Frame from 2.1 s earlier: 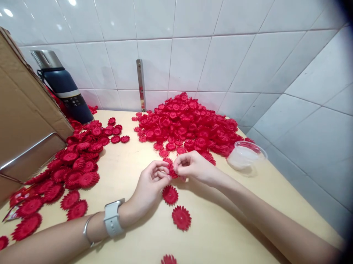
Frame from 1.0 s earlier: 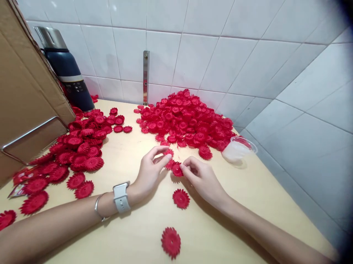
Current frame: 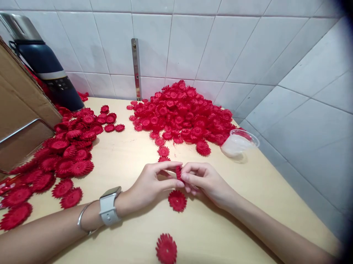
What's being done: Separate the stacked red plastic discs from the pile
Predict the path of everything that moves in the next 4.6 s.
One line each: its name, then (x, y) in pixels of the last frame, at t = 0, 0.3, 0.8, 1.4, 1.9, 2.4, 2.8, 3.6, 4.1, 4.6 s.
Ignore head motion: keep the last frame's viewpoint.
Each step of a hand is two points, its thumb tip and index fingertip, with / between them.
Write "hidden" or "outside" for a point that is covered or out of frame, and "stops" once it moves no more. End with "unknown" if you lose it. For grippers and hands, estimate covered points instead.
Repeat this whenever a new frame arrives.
red plastic disc stack: (179, 173) (179, 173) (179, 173) (181, 173) (181, 174) (189, 179) (199, 172) (201, 161) (186, 164) (178, 165)
red plastic disc: hidden hidden hidden hidden hidden hidden (187, 176) (186, 185) stops
left hand: (186, 185)/(189, 165) (185, 185)/(188, 165) (185, 183)/(185, 165) (180, 178)/(181, 177) (175, 177)/(179, 177) (179, 182)/(180, 187) (180, 180)/(183, 184) (179, 179)/(181, 177) (181, 177)/(182, 168) (181, 172)/(176, 162)
right hand: (180, 174)/(184, 182) (180, 174)/(184, 181) (180, 173)/(183, 180) (181, 174)/(184, 179) (179, 176)/(183, 180) (191, 176)/(195, 178) (200, 166)/(205, 172) (204, 156)/(212, 166) (188, 165)/(190, 168) (186, 170)/(185, 170)

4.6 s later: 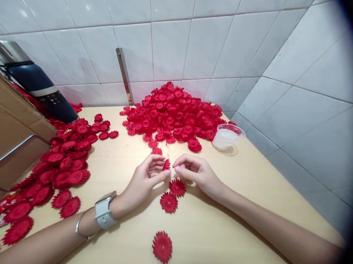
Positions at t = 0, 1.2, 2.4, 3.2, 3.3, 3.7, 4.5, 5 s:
red plastic disc stack: (166, 166) (169, 170) (173, 174) (186, 165) (186, 165) (189, 158) (179, 164) (174, 174)
red plastic disc: hidden hidden hidden (177, 175) (178, 175) (174, 193) stops
left hand: (170, 171)/(167, 162) (173, 178)/(169, 175) (169, 178)/(173, 181) (170, 176)/(168, 184) (170, 176)/(168, 185) (167, 183)/(164, 191) (166, 184)/(163, 188) (176, 181)/(175, 177)
right hand: (175, 169)/(175, 169) (172, 172)/(174, 177) (175, 178)/(178, 179) (188, 158)/(195, 163) (188, 159)/(195, 163) (192, 153)/(200, 159) (183, 165)/(187, 168) (176, 173)/(177, 177)

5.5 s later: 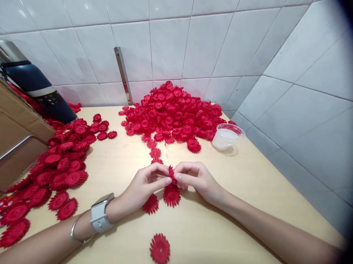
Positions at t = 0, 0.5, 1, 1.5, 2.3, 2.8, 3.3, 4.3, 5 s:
red plastic disc stack: (172, 175) (172, 174) (171, 175) (170, 176) (171, 175) (187, 155) (169, 167) stops
left hand: (173, 180)/(172, 178) (171, 178)/(173, 178) (172, 178)/(173, 178) (172, 181)/(168, 182) (171, 181)/(173, 185) (164, 172)/(161, 179) (166, 172)/(167, 179) (170, 176)/(169, 160) (163, 173)/(168, 165)
right hand: (174, 177)/(176, 183) (173, 179)/(174, 182) (173, 172)/(175, 181) (173, 184)/(175, 183) (176, 183)/(177, 182) (190, 150)/(193, 156) (173, 177)/(171, 178) (175, 173)/(177, 175) (176, 168)/(178, 171)

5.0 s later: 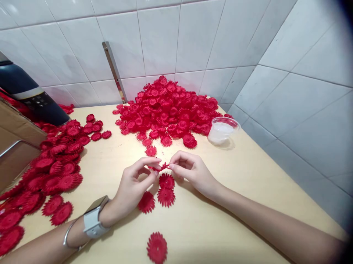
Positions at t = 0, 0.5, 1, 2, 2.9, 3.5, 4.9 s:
red plastic disc stack: (164, 167) (161, 166) (162, 175) (168, 177) (164, 175) (167, 175) (169, 169)
left hand: (157, 172)/(162, 164) (157, 171)/(158, 158) (159, 178)/(164, 163) (159, 185)/(168, 186) (158, 172)/(161, 171) (162, 174)/(165, 176) (160, 170)/(164, 177)
right hand: (170, 166)/(173, 168) (168, 169)/(167, 168) (168, 177)/(164, 178) (168, 169)/(168, 173) (167, 176)/(177, 189) (167, 175)/(179, 187) (167, 167)/(181, 184)

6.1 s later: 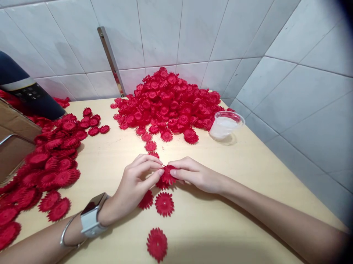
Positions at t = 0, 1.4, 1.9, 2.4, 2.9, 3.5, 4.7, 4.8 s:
red plastic disc stack: (169, 175) (169, 170) (181, 138) (186, 141) stops
red plastic disc: (162, 183) (162, 183) (162, 183) (157, 181) (163, 168) (165, 173) stops
red plastic disc: hidden (163, 169) (142, 148) (136, 147) stops
left hand: (161, 171)/(165, 174) (162, 170)/(164, 172) (140, 150)/(140, 158) (134, 146)/(134, 137) (160, 166)/(164, 170) (160, 168)/(165, 172) (158, 169)/(162, 175) (158, 168)/(161, 174)
right hand: (168, 174)/(181, 183) (168, 171)/(180, 185) (185, 143)/(183, 158) (163, 179)/(163, 178) (170, 162)/(171, 163) (166, 172)/(173, 183) (166, 171)/(174, 188) (166, 171)/(174, 186)

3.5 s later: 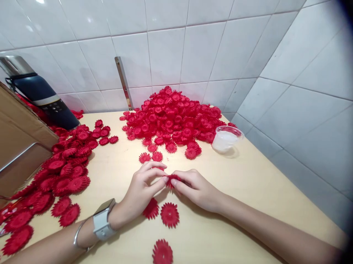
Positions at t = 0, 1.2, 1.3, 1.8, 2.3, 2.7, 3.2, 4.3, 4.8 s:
red plastic disc: (172, 181) (172, 182) (172, 182) (176, 178) (175, 185) (170, 179) (161, 169) (172, 174) (169, 176)
left hand: (166, 178)/(171, 182) (164, 178)/(168, 184) (165, 178)/(168, 184) (170, 185)/(176, 180) (171, 190)/(177, 195) (169, 180)/(170, 189) (157, 169)/(159, 176) (165, 177)/(167, 178) (162, 177)/(162, 183)
right hand: (172, 181)/(179, 193) (173, 181)/(180, 198) (173, 181)/(179, 196) (173, 181)/(185, 196) (171, 188)/(185, 205) (173, 182)/(178, 203) (178, 179)/(184, 197) (175, 174)/(183, 191) (171, 180)/(180, 191)

